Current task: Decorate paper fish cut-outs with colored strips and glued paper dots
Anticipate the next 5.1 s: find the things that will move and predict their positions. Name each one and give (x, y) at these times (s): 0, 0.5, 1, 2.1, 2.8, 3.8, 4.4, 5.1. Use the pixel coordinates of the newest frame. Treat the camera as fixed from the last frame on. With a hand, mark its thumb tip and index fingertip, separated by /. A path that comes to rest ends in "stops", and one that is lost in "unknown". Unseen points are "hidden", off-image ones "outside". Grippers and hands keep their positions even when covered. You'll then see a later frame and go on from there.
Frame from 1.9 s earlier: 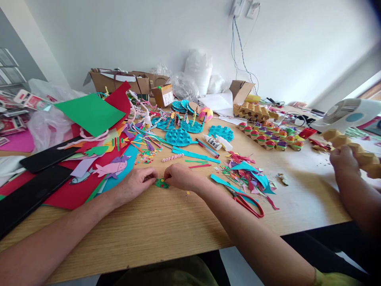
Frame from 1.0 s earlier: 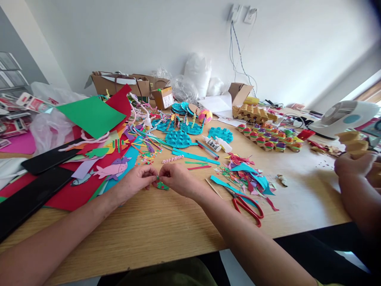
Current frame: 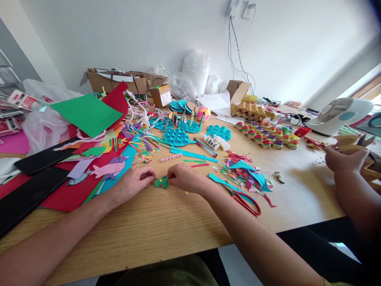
left hand: (155, 178)/(157, 180) (144, 162)/(144, 163) (147, 165)/(145, 166) (160, 181)/(159, 185) (159, 181)/(158, 186) (154, 181)/(160, 182) stops
right hand: (173, 181)/(169, 183) (157, 166)/(153, 167) (161, 163)/(156, 165) (164, 183)/(161, 184) (161, 182)/(160, 184) (170, 185)/(168, 187) (171, 185)/(168, 186) (172, 182)/(168, 183)

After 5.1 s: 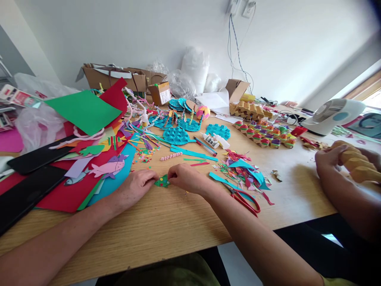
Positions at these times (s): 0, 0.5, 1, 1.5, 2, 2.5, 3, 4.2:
green paper fish with dots: (163, 182) (163, 182) (161, 183) (161, 183) (161, 183) (165, 181) (165, 182) (172, 179)
left hand: (154, 180)/(160, 183) (154, 180)/(160, 183) (153, 180)/(160, 183) (153, 180)/(159, 183) (153, 180)/(159, 184) (154, 179)/(160, 182) (155, 178)/(159, 181) (162, 182)/(168, 186)
right hand: (173, 180)/(168, 182) (172, 179)/(168, 181) (169, 181)/(164, 182) (169, 180)/(163, 181) (168, 180)/(163, 182) (191, 189)/(186, 191) (193, 191)/(188, 193) (194, 193)/(191, 196)

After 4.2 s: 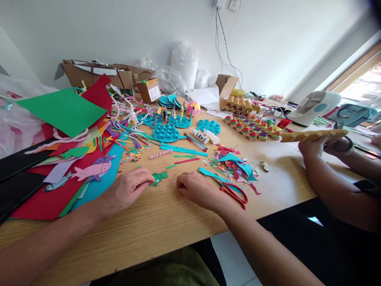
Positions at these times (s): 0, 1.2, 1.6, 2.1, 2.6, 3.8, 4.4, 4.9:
green paper fish with dots: (159, 177) (168, 179) (167, 173) (160, 179) (154, 179) stops
left hand: (149, 181)/(155, 184) (169, 179)/(168, 183) (169, 174)/(167, 177) (166, 173)/(164, 176) (142, 178)/(148, 181) stops
right hand: (183, 189)/(181, 192) (170, 180)/(171, 183) (169, 176)/(168, 177) (167, 173)/(166, 177) (166, 172)/(163, 174) stops

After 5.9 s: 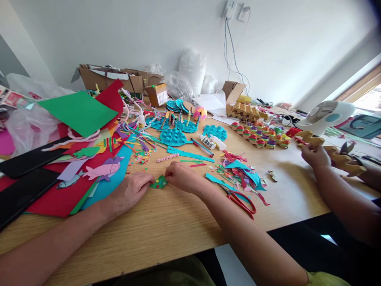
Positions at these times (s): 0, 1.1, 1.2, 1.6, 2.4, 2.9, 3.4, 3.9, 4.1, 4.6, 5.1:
tiny paper dot: hidden hidden hidden hidden hidden hidden hidden hidden (144, 145) (164, 158) (164, 158)
left hand: (148, 182)/(154, 186) (143, 169)/(148, 171) (141, 160)/(145, 161) (142, 148)/(149, 152) (142, 152)/(145, 155) (139, 150)/(142, 154) (138, 152)/(141, 156) (140, 149)/(141, 151) (147, 146)/(145, 148) (164, 157)/(163, 159) (165, 159)/(163, 161)
right hand: (170, 178)/(166, 180) (172, 172)/(171, 175) (172, 172)/(171, 175) (166, 180)/(165, 184) (165, 183)/(164, 186) (165, 183)/(164, 186) (165, 183)/(164, 187) (165, 183)/(164, 187) (168, 180)/(165, 182) (166, 160)/(165, 163) (165, 159)/(165, 163)

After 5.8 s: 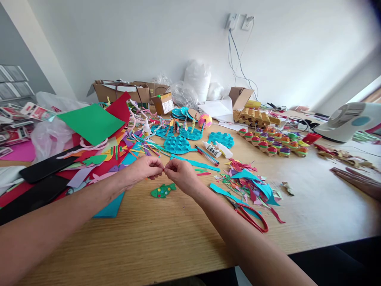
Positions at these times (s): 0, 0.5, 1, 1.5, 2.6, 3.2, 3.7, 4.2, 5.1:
left hand: (165, 172)/(163, 173) (163, 174)/(162, 175) (150, 192)/(155, 197) stops
right hand: (166, 170)/(166, 174) (166, 173)/(166, 176) (169, 183)/(166, 187) (167, 186)/(163, 188) stops

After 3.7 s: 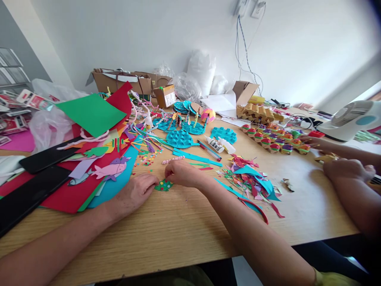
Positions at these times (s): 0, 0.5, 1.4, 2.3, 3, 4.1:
left hand: (154, 184)/(159, 188) (153, 184)/(158, 188) (153, 184)/(159, 187) (154, 181)/(156, 185) (140, 157)/(145, 159) (141, 148)/(142, 150)
right hand: (171, 179)/(167, 180) (170, 179)/(166, 180) (170, 179)/(166, 180) (171, 174)/(169, 178) (163, 195)/(166, 201) (166, 197)/(171, 204)

